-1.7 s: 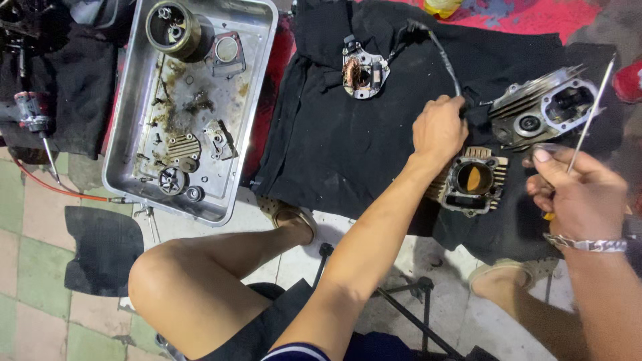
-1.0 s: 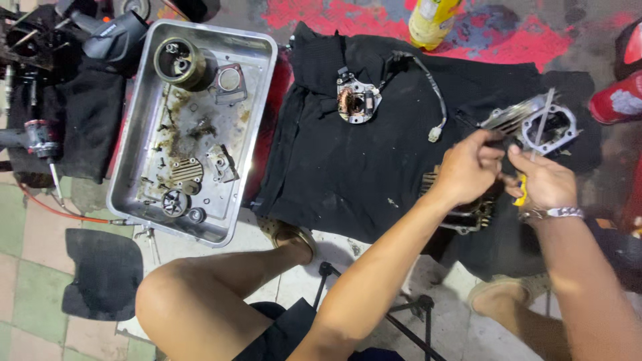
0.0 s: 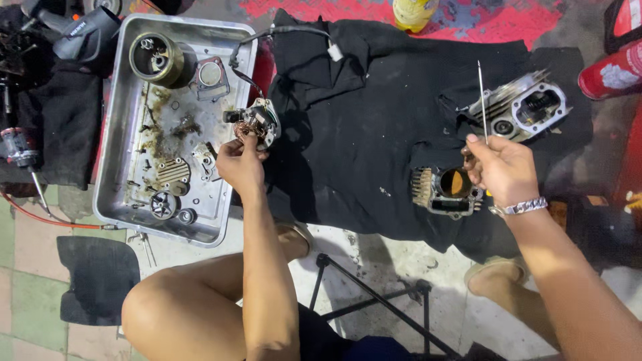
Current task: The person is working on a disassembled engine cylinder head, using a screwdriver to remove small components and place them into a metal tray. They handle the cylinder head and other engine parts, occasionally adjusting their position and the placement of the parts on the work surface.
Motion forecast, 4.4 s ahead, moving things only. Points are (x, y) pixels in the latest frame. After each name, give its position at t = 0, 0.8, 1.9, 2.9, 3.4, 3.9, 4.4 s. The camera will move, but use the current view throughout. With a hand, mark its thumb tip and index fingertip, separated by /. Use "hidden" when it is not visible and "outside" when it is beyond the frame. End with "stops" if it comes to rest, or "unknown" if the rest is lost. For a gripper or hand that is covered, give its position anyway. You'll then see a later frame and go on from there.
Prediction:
yellow-handled screwdriver: (485, 130) (506, 142) (556, 193) (549, 179) (537, 173) (513, 157) (476, 171)
stator plate with copper coil and cable: (257, 123) (280, 124) stops
left hand: (250, 133)/(247, 142) (324, 154)/(315, 146) (341, 173)/(345, 165) (510, 203)/(508, 189) (495, 236)/(503, 230) (383, 186)/(385, 164) (392, 144)/(403, 77)
right hand: (470, 139)/(467, 155) (482, 166)/(488, 168) (527, 190)/(527, 192) (527, 192)/(527, 192) (515, 191)/(516, 191) (492, 182)/(494, 178) (462, 184)/(464, 183)

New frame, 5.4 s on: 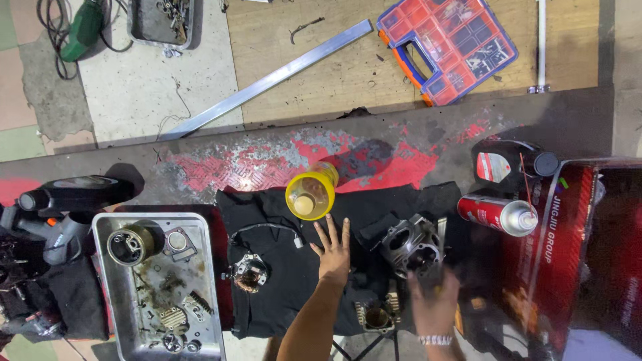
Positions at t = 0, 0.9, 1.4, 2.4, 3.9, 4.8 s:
yellow-handled screwdriver: (442, 259) (454, 239) (459, 276) (441, 212) (418, 201) (409, 218)
stator plate with copper coil and cable: (249, 273) (249, 273) (249, 273) (249, 273) (239, 257) (237, 262)
silver cylinder head: (413, 248) (424, 246) (439, 287) (436, 240) (422, 235) (418, 242)
left hand: (346, 267)/(346, 219) (340, 255)/(346, 214) (330, 239)/(345, 209) (331, 241)/(344, 211) (261, 283)/(263, 255) (321, 222)/(284, 196)
right hand: (409, 273)/(437, 265) (407, 255)/(457, 243) (418, 307)/(467, 284) (425, 234)/(452, 221) (424, 224)/(434, 220) (416, 238)/(428, 225)

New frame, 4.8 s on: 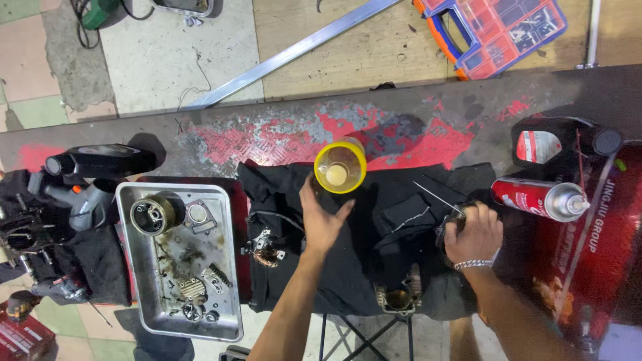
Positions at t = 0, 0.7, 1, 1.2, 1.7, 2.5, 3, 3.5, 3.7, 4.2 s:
yellow-handled screwdriver: (444, 201) (442, 201) (444, 200) (453, 187) (455, 188) (462, 176) (464, 216) (481, 294) (468, 287) (452, 282)
silver cylinder head: (453, 227) (453, 227) (461, 219) (465, 209) (460, 215) (465, 213) (467, 255) (487, 217) stops
yellow plastic bottle: (341, 164) (284, 138) (265, 120) (270, 103) stops
small black rag: (403, 231) (403, 231) (403, 231) (403, 231) (402, 213) (335, 210) (337, 239) (328, 193) stops
left hand: (352, 202)/(313, 174) (317, 146)/(301, 134) (305, 132)/(276, 118) (335, 166)/(318, 155) (392, 215)/(387, 202) (327, 220)/(323, 207) (356, 280)/(350, 272) (368, 302)/(364, 283) (367, 291)/(364, 271) (365, 275)/(366, 254)
right hand: (451, 222)/(465, 208) (448, 220)/(462, 210) (450, 216)/(462, 206) (455, 206)/(474, 198) (457, 207)/(474, 197) (464, 195)/(482, 188) (476, 225)/(487, 222) (477, 301)/(474, 296) (467, 295)/(471, 292) (453, 292)/(457, 291)

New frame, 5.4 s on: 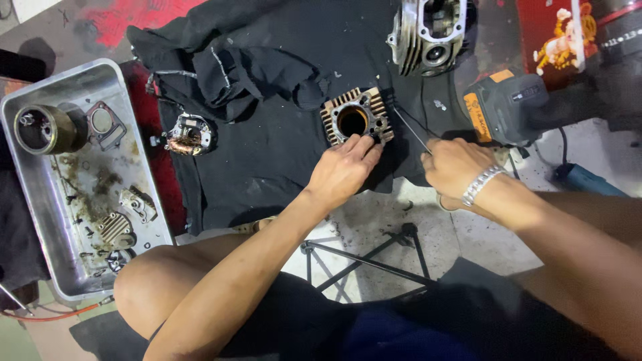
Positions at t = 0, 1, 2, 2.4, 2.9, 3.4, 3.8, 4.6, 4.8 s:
yellow-handled screwdriver: (418, 138) (400, 133) (416, 134) (402, 111) stops
left hand: (367, 162)/(377, 148) (380, 147)/(381, 143) (347, 167)/(338, 167) (343, 180)/(335, 175) (343, 183)/(336, 176) (341, 182)/(336, 174) (339, 184)/(336, 177) (337, 185)/(338, 182) (338, 186)/(339, 182)
right hand: (427, 158)/(435, 161) (410, 160)/(417, 157) (420, 151)/(426, 148) (397, 154)/(399, 140) (381, 167)/(379, 154) (390, 164)/(380, 157) (384, 160)/(395, 159) (373, 158)/(391, 164) (373, 159)/(392, 165)

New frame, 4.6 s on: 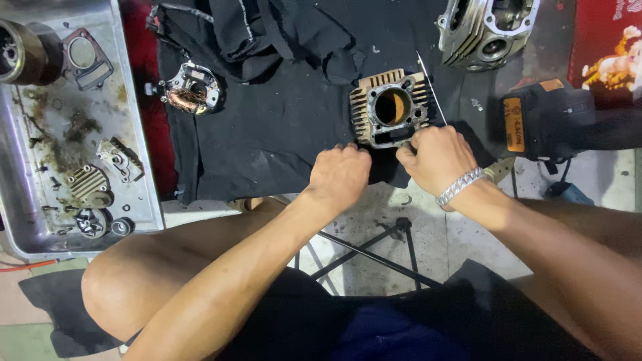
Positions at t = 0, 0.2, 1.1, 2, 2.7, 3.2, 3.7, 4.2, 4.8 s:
yellow-handled screwdriver: (436, 100) (436, 100) (442, 108) (438, 116) (432, 101) (432, 96) (438, 114) (465, 181) (459, 182)
left hand: (355, 171)/(355, 168) (356, 172)/(356, 168) (353, 173)/(351, 168) (371, 141)/(364, 130) (387, 135)/(370, 118) (387, 134)/(366, 125) (392, 134)/(366, 87) (436, 157)/(388, 76) (444, 141)/(381, 82)
right hand: (403, 148)/(420, 157) (403, 148)/(421, 157) (454, 136)/(457, 136) (440, 156)/(455, 144) (413, 135)/(430, 139) (413, 135)/(429, 138) (438, 142)/(452, 138) (478, 201)/(472, 192) (467, 203)/(468, 191)

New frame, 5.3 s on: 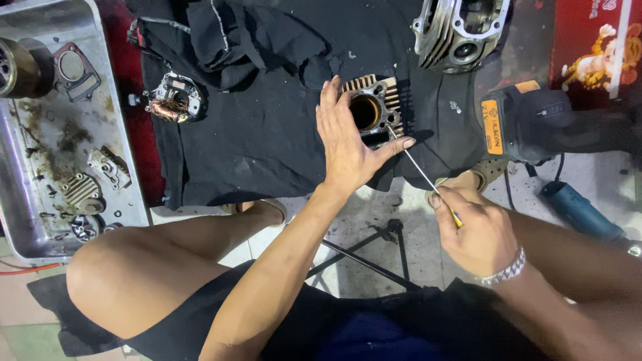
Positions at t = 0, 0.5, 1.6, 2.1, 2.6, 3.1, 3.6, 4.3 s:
yellow-handled screwdriver: (429, 180) (424, 147) (406, 158) (401, 151) (409, 139) (409, 141) (398, 159) (406, 173)
finned cylinder block: (369, 112) (369, 109) (370, 106) (368, 106) (386, 102) (375, 118) (366, 107) (363, 116)
left hand: (411, 144)/(349, 89) (413, 140)/(352, 85) (404, 126)/(354, 87) (403, 124)/(352, 88) (380, 101)/(369, 85) (376, 70)/(360, 65) (385, 110)/(332, 69) (389, 116)/(335, 81)
right hand: (436, 201)/(439, 190) (433, 171)/(434, 162) (414, 181)/(415, 174) (402, 171)/(404, 169) (411, 166)/(412, 163) (410, 164)/(410, 166) (402, 181)/(402, 178) (412, 188)/(414, 184)

